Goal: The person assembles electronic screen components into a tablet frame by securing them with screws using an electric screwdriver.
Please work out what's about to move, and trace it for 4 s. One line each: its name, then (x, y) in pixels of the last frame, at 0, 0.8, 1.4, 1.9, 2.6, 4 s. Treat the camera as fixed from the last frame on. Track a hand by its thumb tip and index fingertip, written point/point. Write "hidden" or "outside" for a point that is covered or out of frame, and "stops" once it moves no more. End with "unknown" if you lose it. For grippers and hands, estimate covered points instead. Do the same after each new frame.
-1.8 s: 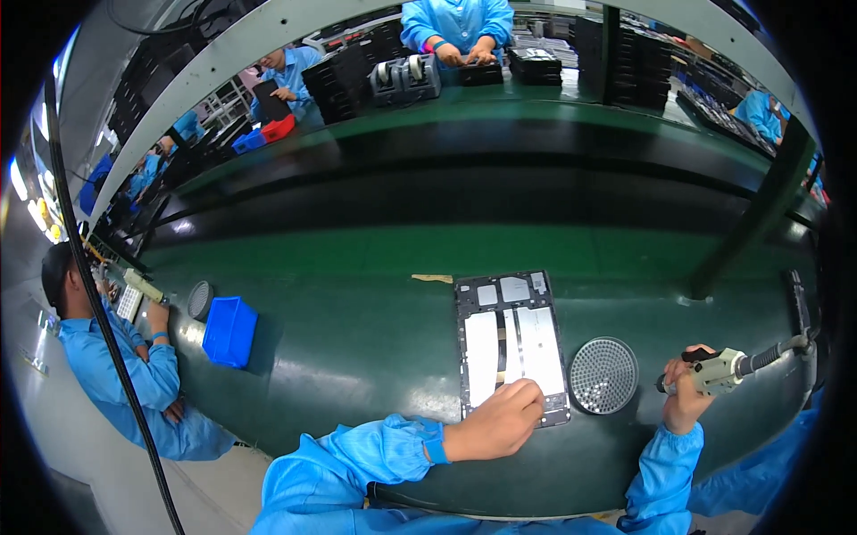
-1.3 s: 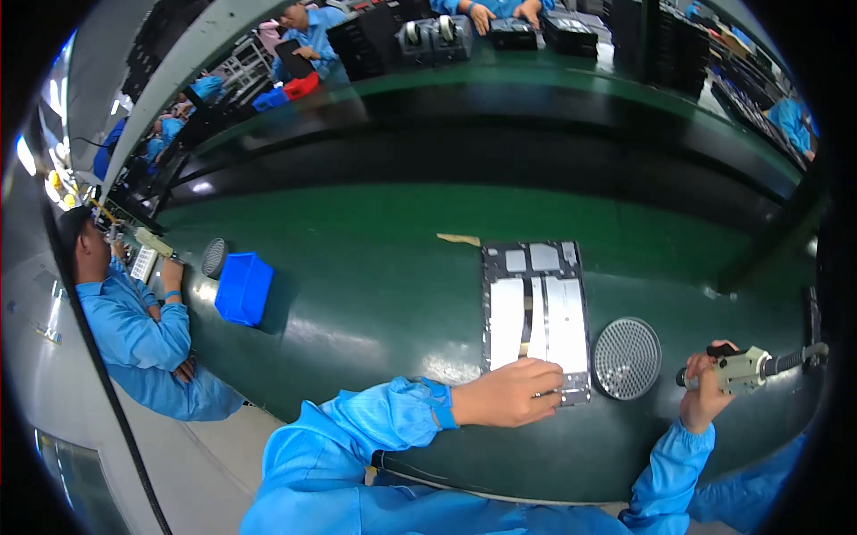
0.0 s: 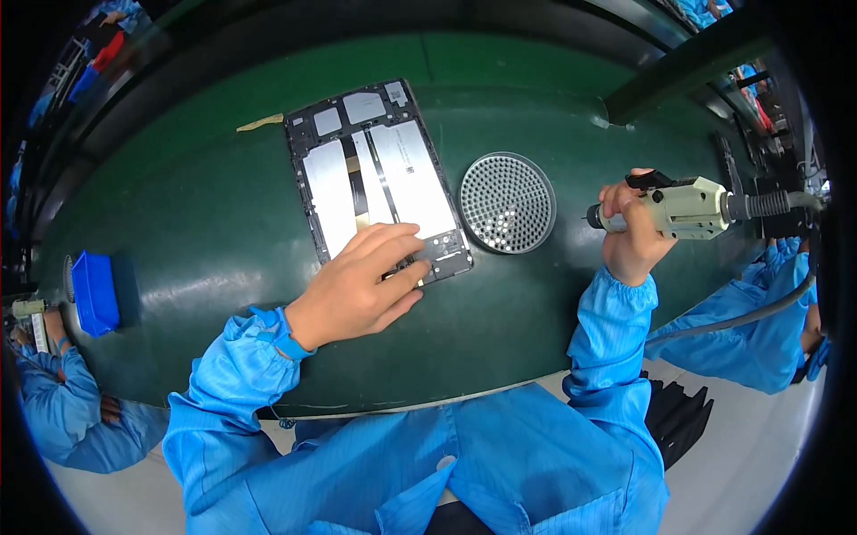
tablet frame with silver screen back: (375, 185) (343, 183) (276, 51) (262, 48) (243, 60) (166, 74)
cream electric screwdriver: (680, 210) (673, 208) (661, 208) (655, 202) (664, 205) (666, 199)
left hand: (409, 294)/(424, 270) (437, 276)/(456, 210) (310, 104)/(328, 76) (348, 108)/(340, 71) (304, 106)/(280, 84) (393, 144)/(368, 159)
right hand: (625, 195)/(637, 174) (629, 196)/(638, 177) (621, 197)/(636, 178) (617, 197)/(638, 177) (623, 197)/(638, 179) (651, 196)/(664, 191)

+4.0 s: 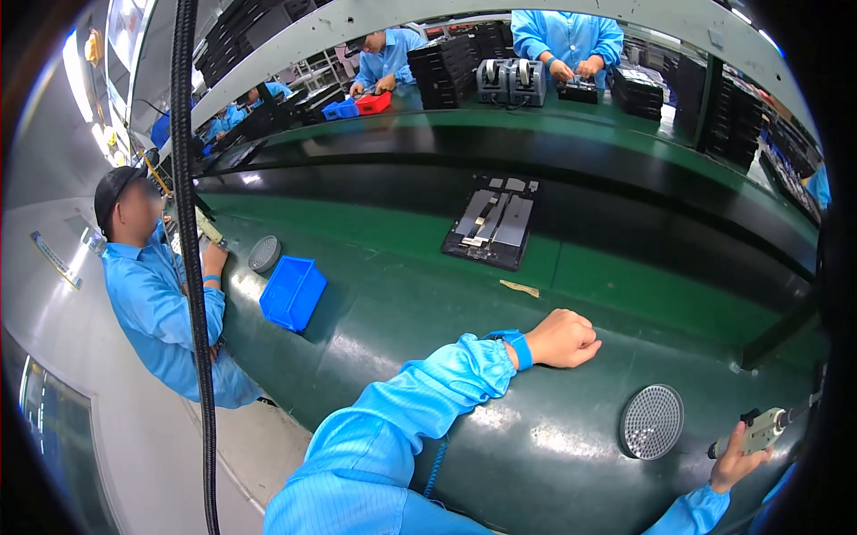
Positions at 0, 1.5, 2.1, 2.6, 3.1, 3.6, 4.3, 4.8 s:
right hand: (749, 428)/(760, 424) (728, 426)/(747, 418) (727, 426)/(749, 416) (726, 425)/(750, 415) (726, 425)/(746, 415) (724, 424)/(747, 414) (737, 426)/(745, 419) (749, 418)/(752, 414)

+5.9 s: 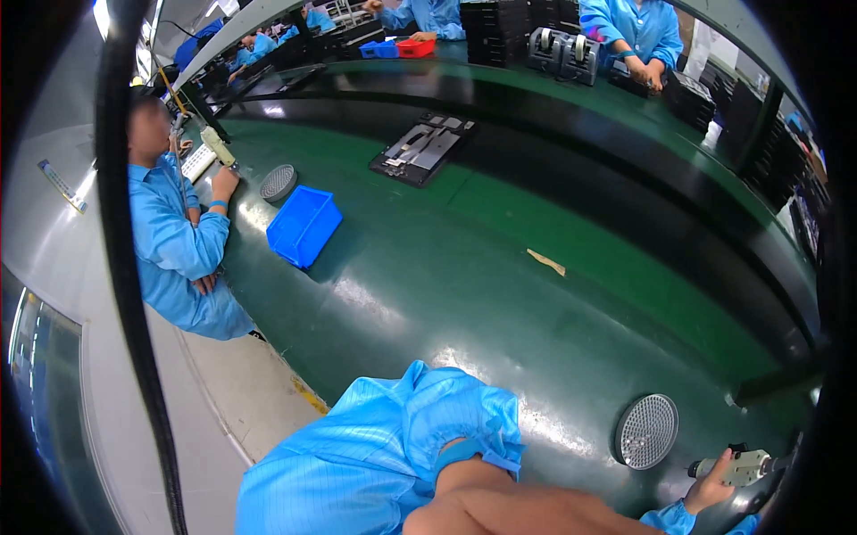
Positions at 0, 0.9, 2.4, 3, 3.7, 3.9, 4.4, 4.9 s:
cream electric screwdriver: (745, 467) (741, 456) (746, 448) (742, 462) (741, 456) (742, 456) (741, 454) (742, 442)
right hand: (729, 452)/(732, 449) (727, 441)/(728, 438) (732, 440)/(737, 438) (723, 451)/(741, 448) (724, 445)/(734, 443) (723, 445)/(733, 442) (720, 443)/(733, 440) (717, 431)/(731, 428)

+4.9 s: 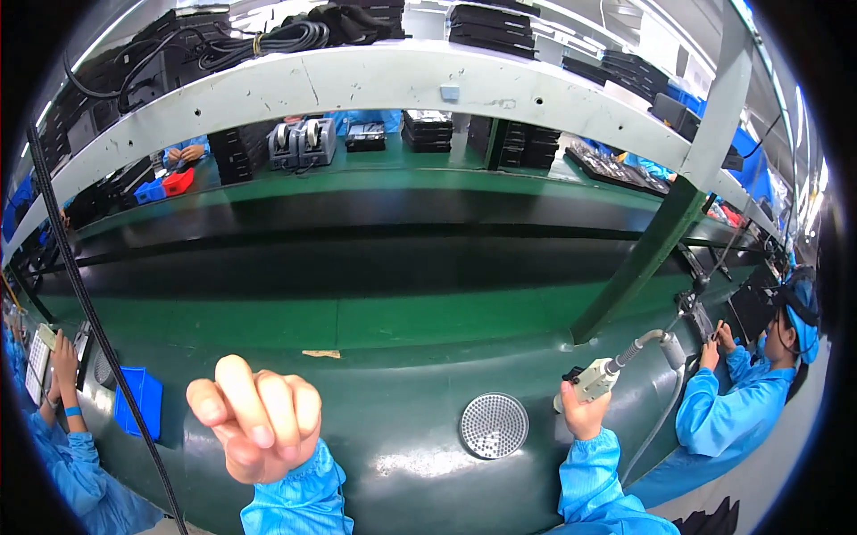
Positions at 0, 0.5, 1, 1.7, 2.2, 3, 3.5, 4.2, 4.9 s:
left hand: (240, 456)/(203, 409) (433, 477)/(433, 465) (421, 466)/(420, 456) (443, 463)/(442, 455) (470, 464)/(469, 458) (482, 476)/(482, 472) (472, 489)/(468, 483) (472, 488)/(467, 481) (399, 426)/(417, 396)
right hand: (561, 387)/(579, 372) (545, 437)/(557, 446) (395, 513)/(383, 479) (398, 512)/(384, 480) (406, 504)/(386, 480) (434, 510)/(407, 445) (436, 500)/(418, 431) (445, 503)/(419, 431) (509, 479)/(614, 367)

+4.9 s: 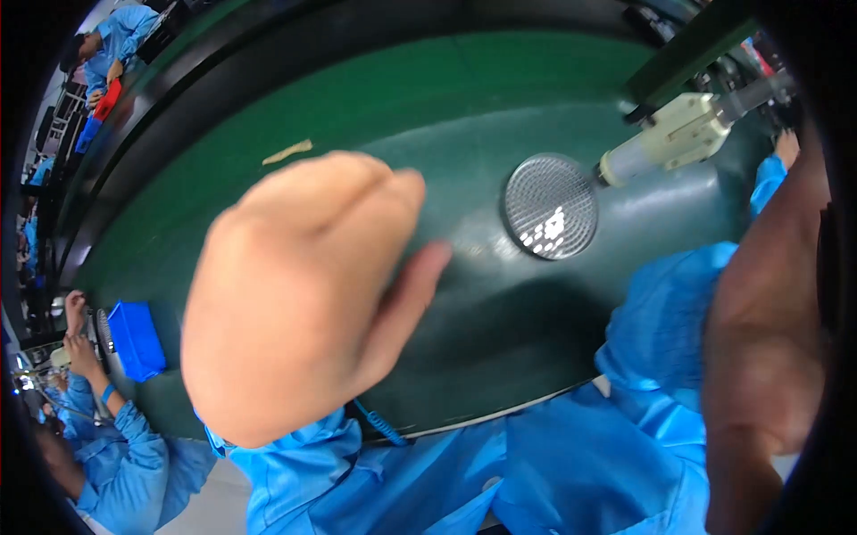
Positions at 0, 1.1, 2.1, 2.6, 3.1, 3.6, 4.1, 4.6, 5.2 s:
cream electric screwdriver: (676, 136) (676, 136) (676, 136) (676, 136) (676, 136) (676, 136) (696, 167) (720, 176) (720, 194)
left hand: (431, 256)/(458, 184) (434, 280)/(415, 120) unknown

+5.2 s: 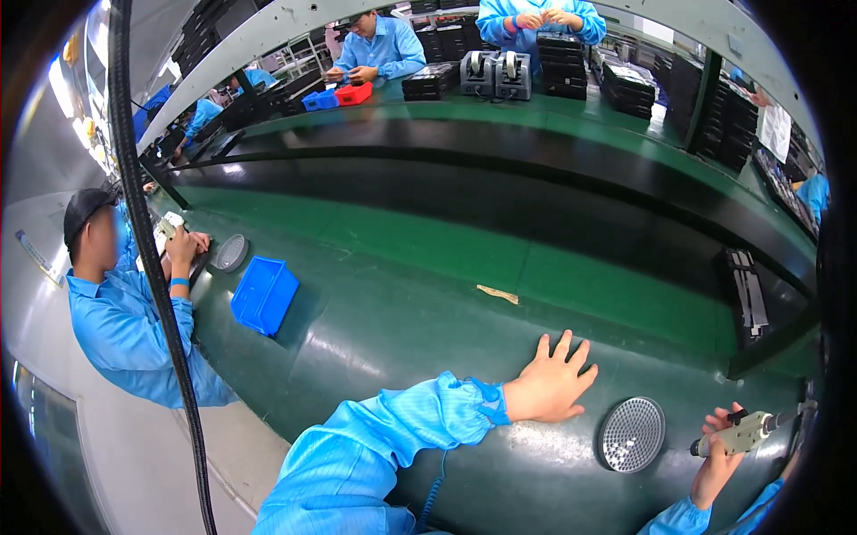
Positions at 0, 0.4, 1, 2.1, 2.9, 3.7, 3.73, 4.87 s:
cream electric screwdriver: (742, 433) (739, 436) (741, 442) (742, 420) (772, 432) stops
tablet frame with loose black cable: (745, 292) (745, 292) (745, 292) (765, 307) (747, 315) (587, 392) stops
left hand: (576, 410)/(592, 366) (575, 412)/(591, 368) (578, 363)/(595, 330) (701, 314)/(720, 285) (668, 300)/(690, 286) (488, 461)/(516, 429) (488, 461)/(515, 430) (544, 476)/(563, 462)
right hand: (718, 434)/(739, 401) (715, 440)/(732, 410) (713, 427)/(732, 414) (729, 424)/(750, 412) (757, 425)/(764, 415) (752, 419)/(758, 407) (752, 419)/(758, 407) (746, 415)/(754, 402)

